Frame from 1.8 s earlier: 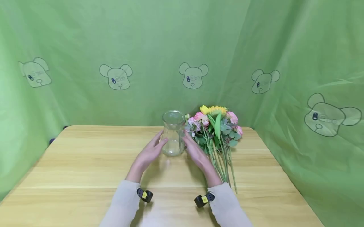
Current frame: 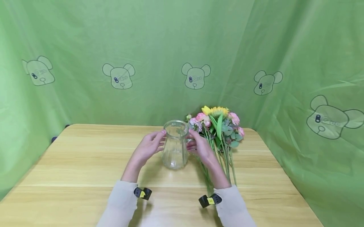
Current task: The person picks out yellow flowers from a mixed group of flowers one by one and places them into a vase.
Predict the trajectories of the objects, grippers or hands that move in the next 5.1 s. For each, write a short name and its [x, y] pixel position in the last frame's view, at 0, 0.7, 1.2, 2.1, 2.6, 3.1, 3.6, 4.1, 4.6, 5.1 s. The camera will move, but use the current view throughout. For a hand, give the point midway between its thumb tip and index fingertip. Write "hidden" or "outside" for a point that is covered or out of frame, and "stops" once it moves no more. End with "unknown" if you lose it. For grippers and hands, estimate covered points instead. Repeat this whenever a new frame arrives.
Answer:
yellow sunflower: [219, 113] [219, 113] [219, 113] [219, 113] [219, 113] [219, 113] [219, 113] [219, 114] [220, 114] [225, 107]
right hand: [196, 133] [197, 133] [197, 134] [223, 128] [235, 132] [232, 135] [230, 136] [230, 137] [232, 135] [233, 132]

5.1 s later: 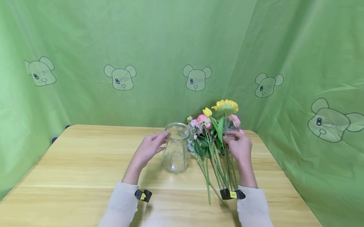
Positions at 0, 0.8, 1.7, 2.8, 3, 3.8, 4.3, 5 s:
yellow sunflower: [226, 109] [224, 105] [226, 70] [219, 69] [215, 76] [183, 83] [170, 92] [166, 97]
right hand: [233, 134] [223, 129] [220, 99] [212, 95] [209, 100] [190, 109] [183, 118] [182, 121]

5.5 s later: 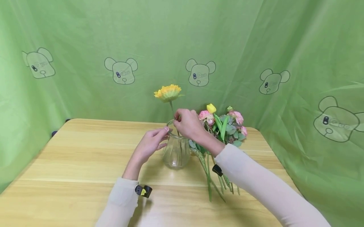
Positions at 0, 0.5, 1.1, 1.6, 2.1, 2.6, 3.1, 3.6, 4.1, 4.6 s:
right hand: [184, 121] [185, 121] [193, 111] [214, 108] [229, 118] [234, 131] [233, 142] [236, 144] [238, 142] [234, 138]

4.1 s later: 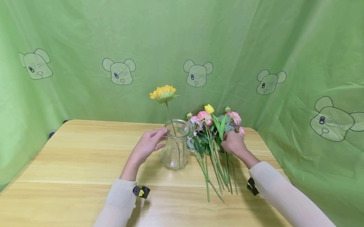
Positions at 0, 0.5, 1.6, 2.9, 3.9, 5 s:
yellow tulip: [220, 131] [219, 129] [215, 120] [211, 106] [207, 95] [179, 110]
right hand: [236, 143] [232, 138] [225, 127] [218, 110] [211, 100] [188, 116]

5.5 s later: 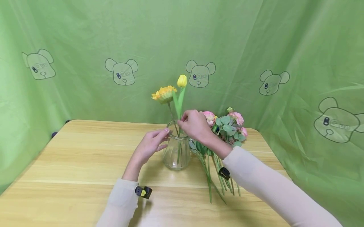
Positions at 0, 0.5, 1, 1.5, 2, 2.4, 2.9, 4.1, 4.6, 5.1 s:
right hand: [188, 123] [188, 128] [188, 128] [189, 125] [199, 115] [214, 114] [221, 125] [221, 148] [222, 149] [224, 145]

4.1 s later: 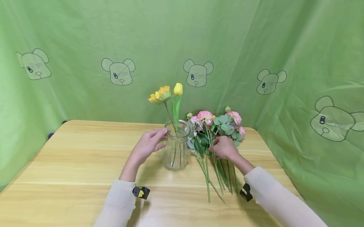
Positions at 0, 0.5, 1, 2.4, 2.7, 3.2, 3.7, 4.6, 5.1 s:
pink rose bunch with leaves: [221, 129] [221, 128] [224, 125] [239, 129] stops
right hand: [219, 148] [220, 149] [222, 144] [244, 147] [243, 149] [244, 149] [245, 142] [218, 145] [216, 147]

